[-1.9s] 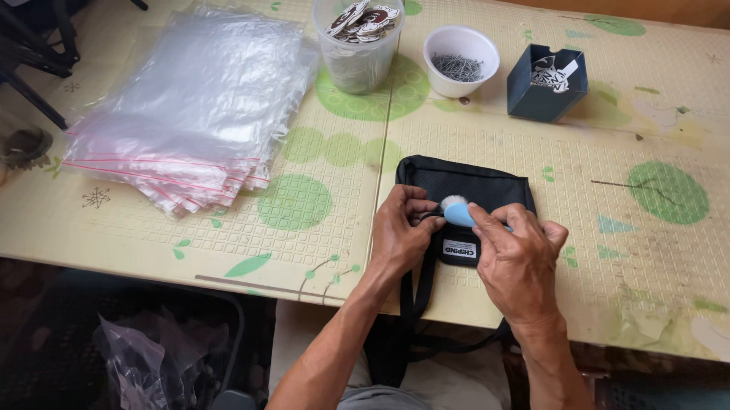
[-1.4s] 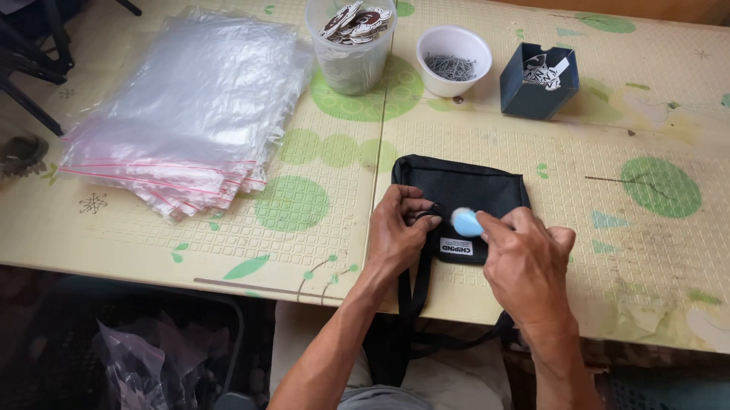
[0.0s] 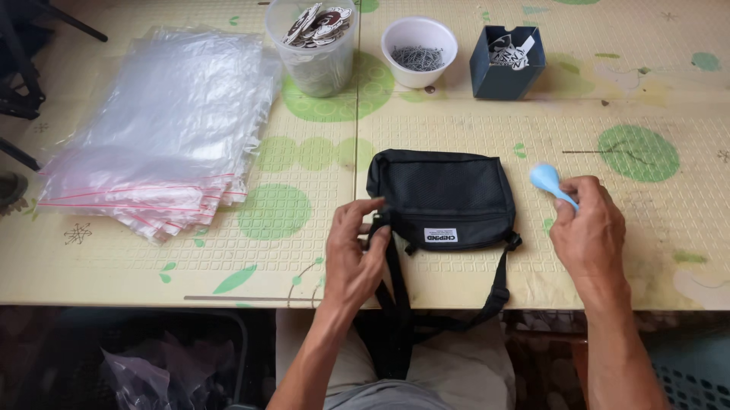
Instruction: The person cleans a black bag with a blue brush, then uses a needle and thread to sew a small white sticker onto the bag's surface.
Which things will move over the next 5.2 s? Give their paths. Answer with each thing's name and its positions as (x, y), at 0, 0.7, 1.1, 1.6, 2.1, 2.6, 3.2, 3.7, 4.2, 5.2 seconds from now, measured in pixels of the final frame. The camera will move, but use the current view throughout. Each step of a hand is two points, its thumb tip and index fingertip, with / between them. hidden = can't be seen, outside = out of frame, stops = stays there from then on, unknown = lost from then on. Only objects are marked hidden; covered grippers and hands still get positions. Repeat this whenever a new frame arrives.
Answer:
black zippered shoulder bag: (441, 199) (440, 198) (445, 194) (444, 191) (433, 192) (443, 185) (448, 179) (446, 180) (453, 190) (445, 183)
light blue brush: (559, 191) (572, 205) stops
left hand: (383, 230)/(385, 203) (425, 252)/(424, 239) (430, 227)/(421, 230) (434, 234)/(423, 238) (422, 244)/(429, 227) (461, 232)/(459, 221) (444, 221)/(443, 207) (451, 224)/(449, 208) (459, 216)/(453, 202) (460, 225)/(449, 212)
right hand: (563, 204)/(565, 190) (494, 259)/(520, 249) (492, 252)/(502, 246) (476, 229)/(499, 210) (487, 224)/(496, 205) (492, 211)/(504, 210) (497, 225)/(497, 206) (495, 214)/(497, 200) (484, 217)/(495, 192) (497, 207)/(500, 200)

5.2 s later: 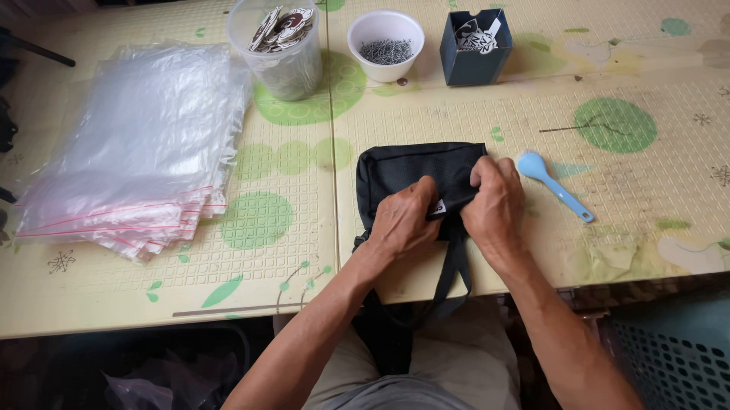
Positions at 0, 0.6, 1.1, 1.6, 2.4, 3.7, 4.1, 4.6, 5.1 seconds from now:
black zippered shoulder bag: (422, 174) (420, 177) (433, 181) (432, 179) (438, 182) (440, 182) (428, 173) stops
left hand: (440, 214)/(428, 203) (437, 220)/(429, 204) (434, 207)/(426, 198) (439, 212)/(427, 200) (432, 216)/(428, 194) (443, 213)/(435, 197) (445, 218)/(434, 200) (455, 218)/(432, 199) (444, 211)/(430, 195)
right hand: (477, 193)/(478, 186) (479, 191)/(475, 175) (451, 221)/(473, 181) (477, 214)/(475, 183) (469, 214)/(479, 184) (462, 223)/(475, 183) (487, 207)/(478, 180) (478, 203)/(480, 179) (485, 207)/(482, 180)

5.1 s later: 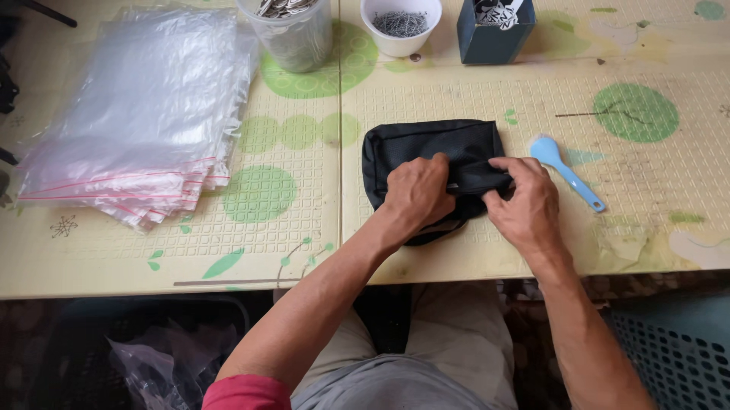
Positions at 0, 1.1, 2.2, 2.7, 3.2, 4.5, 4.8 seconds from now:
black zippered shoulder bag: (435, 154) (438, 166) (439, 159) (438, 162) (440, 158) (445, 174) (437, 170)
left hand: (450, 193)/(436, 176) (448, 197)/(438, 193) (473, 213)/(456, 187) (454, 218)/(455, 196) (460, 206)/(462, 188) (402, 213)/(405, 213) (393, 207)/(390, 206)
right hand: (492, 190)/(491, 162) (482, 207)/(496, 166) (500, 187)/(510, 161) (491, 170)/(476, 153) (504, 200)/(483, 162) (416, 218)/(427, 215) (449, 218)/(458, 223)

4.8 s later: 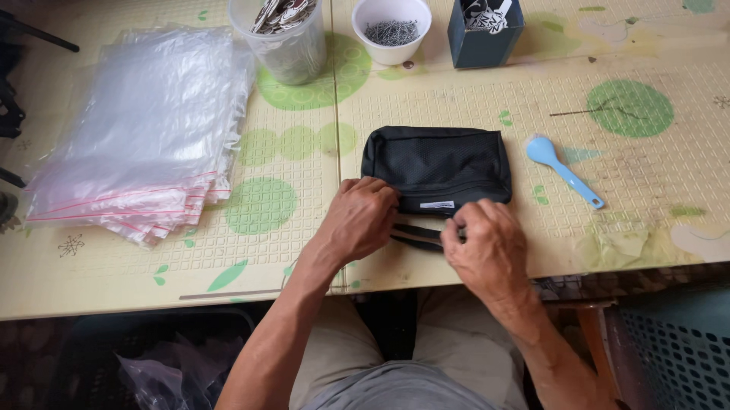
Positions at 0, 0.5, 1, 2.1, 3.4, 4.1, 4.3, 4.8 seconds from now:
left hand: (395, 213)/(391, 211) (442, 229)/(447, 209) (447, 218)/(448, 207) (444, 209)/(443, 202) (447, 219)/(449, 215) (448, 208)/(447, 204) (446, 207)/(446, 204) (448, 220)/(444, 210)
right hand: (451, 221)/(460, 226) (492, 210)/(493, 179) (474, 208)/(481, 184) (481, 209)/(489, 215) (489, 213)/(505, 180) (499, 208)/(510, 182) (458, 218)/(470, 210) (458, 219)/(459, 213)

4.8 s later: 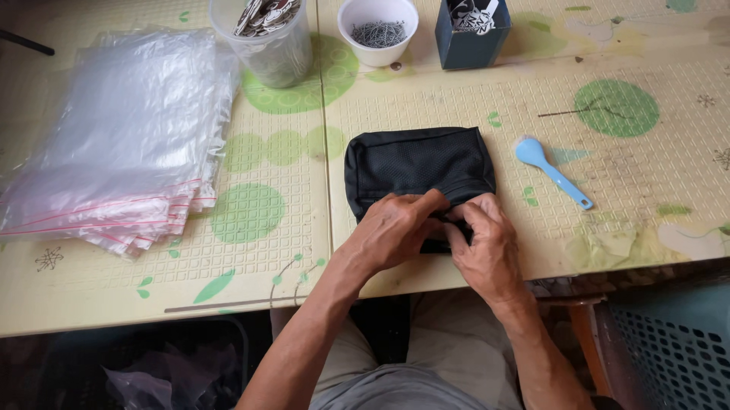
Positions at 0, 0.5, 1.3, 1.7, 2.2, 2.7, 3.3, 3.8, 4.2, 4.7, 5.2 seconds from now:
left hand: (438, 225)/(433, 215) (420, 224)/(424, 221) (420, 222)/(416, 215) (424, 221)/(435, 220) (436, 226)/(435, 218) (435, 218)/(440, 219) (438, 216)/(438, 214) (438, 218)/(439, 215) (441, 222)/(441, 218) (433, 222)/(437, 216) (455, 239)/(445, 223)
right hand: (448, 224)/(449, 218) (449, 220)/(460, 227) (472, 221)/(483, 220) (473, 213)/(489, 216) (468, 234)/(475, 224) (452, 226)/(464, 226) (448, 235)/(467, 225) (461, 228)/(463, 224) (469, 228)/(468, 223) (448, 237)/(470, 221) (453, 239)/(471, 222)

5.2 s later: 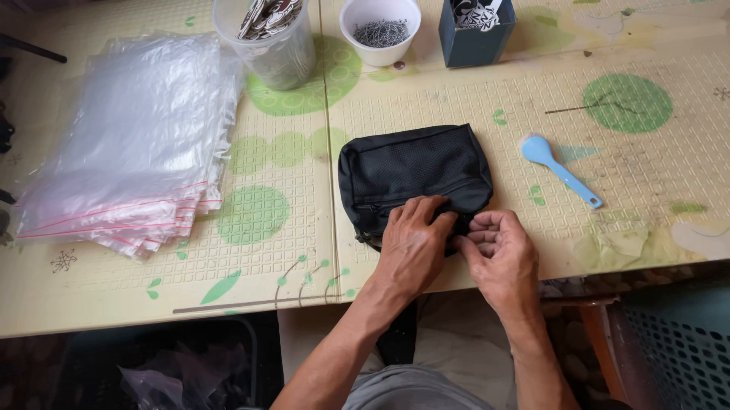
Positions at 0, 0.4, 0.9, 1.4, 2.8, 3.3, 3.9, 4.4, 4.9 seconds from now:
left hand: (461, 238)/(450, 222) (452, 233)/(441, 224) (438, 224)/(442, 218) (432, 220)/(441, 211) (432, 222)/(442, 211) (433, 225)/(438, 217) (436, 227)/(440, 221) (443, 234)/(447, 230) (444, 234)/(449, 227)
right hand: (458, 238)/(477, 220) (461, 236)/(474, 220) (467, 222)/(460, 216) (449, 230)/(453, 216) (471, 227)/(476, 219) (470, 228)/(472, 222) (468, 220)/(477, 216) (487, 222)/(502, 192) (467, 237)/(488, 214)

